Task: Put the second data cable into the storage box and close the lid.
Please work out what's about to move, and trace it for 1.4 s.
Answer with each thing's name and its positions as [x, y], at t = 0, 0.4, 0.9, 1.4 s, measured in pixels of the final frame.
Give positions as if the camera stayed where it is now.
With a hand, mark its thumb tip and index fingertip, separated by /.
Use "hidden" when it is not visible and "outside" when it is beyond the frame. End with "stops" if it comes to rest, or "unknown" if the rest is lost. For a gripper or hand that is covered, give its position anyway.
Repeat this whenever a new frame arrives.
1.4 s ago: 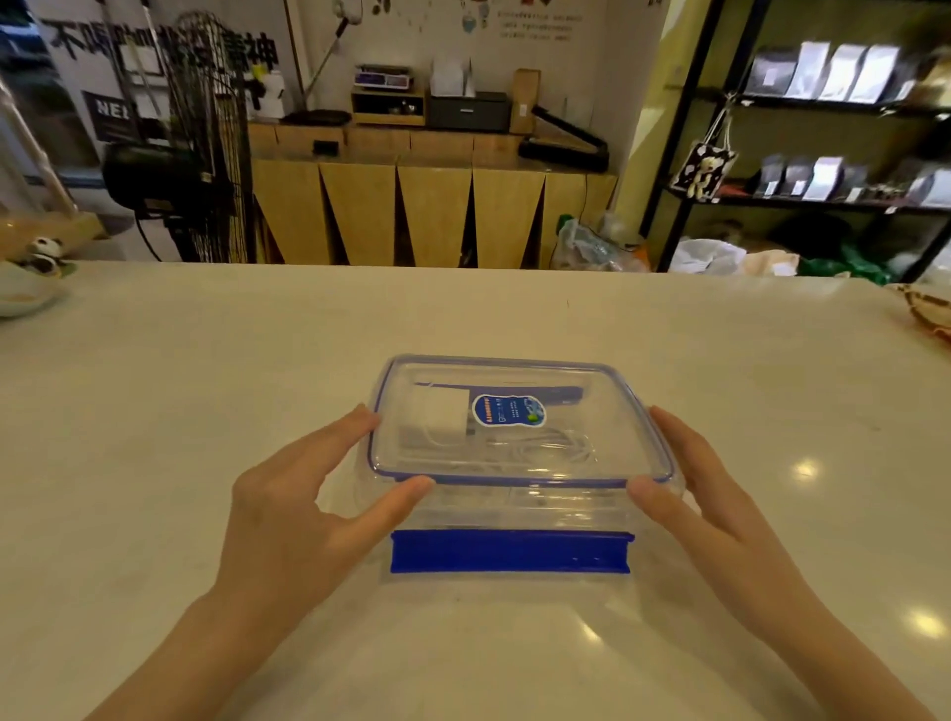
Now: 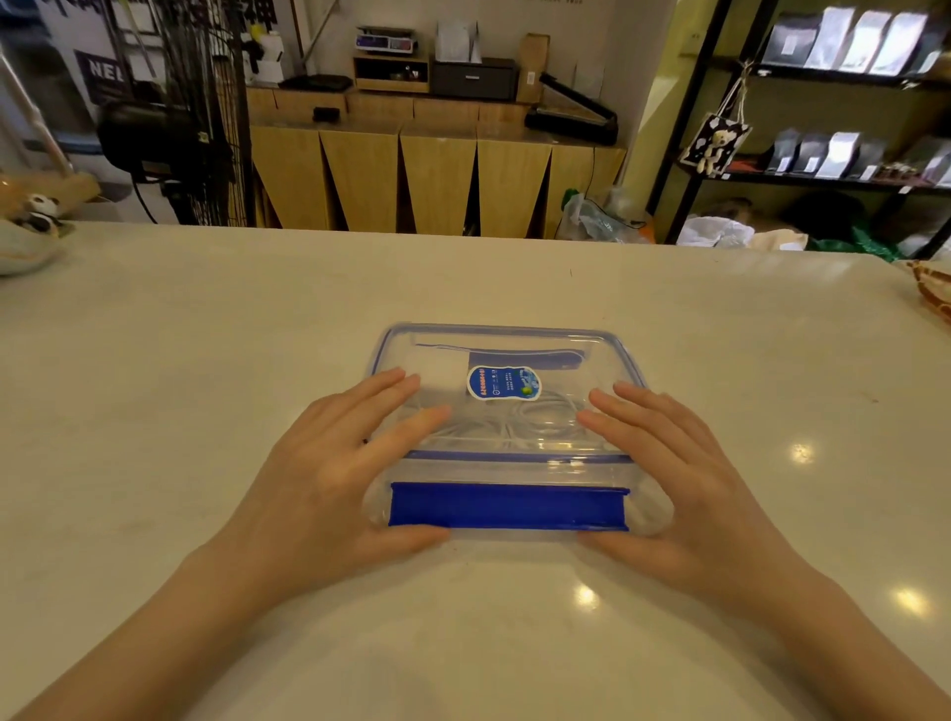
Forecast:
left hand: [449, 529]/[442, 408] [442, 463]/[436, 407] [450, 348]/[439, 351] [460, 319]/[453, 348]
right hand: [574, 527]/[579, 411] [600, 477]/[581, 405] [578, 362]/[563, 362] [555, 326]/[538, 339]

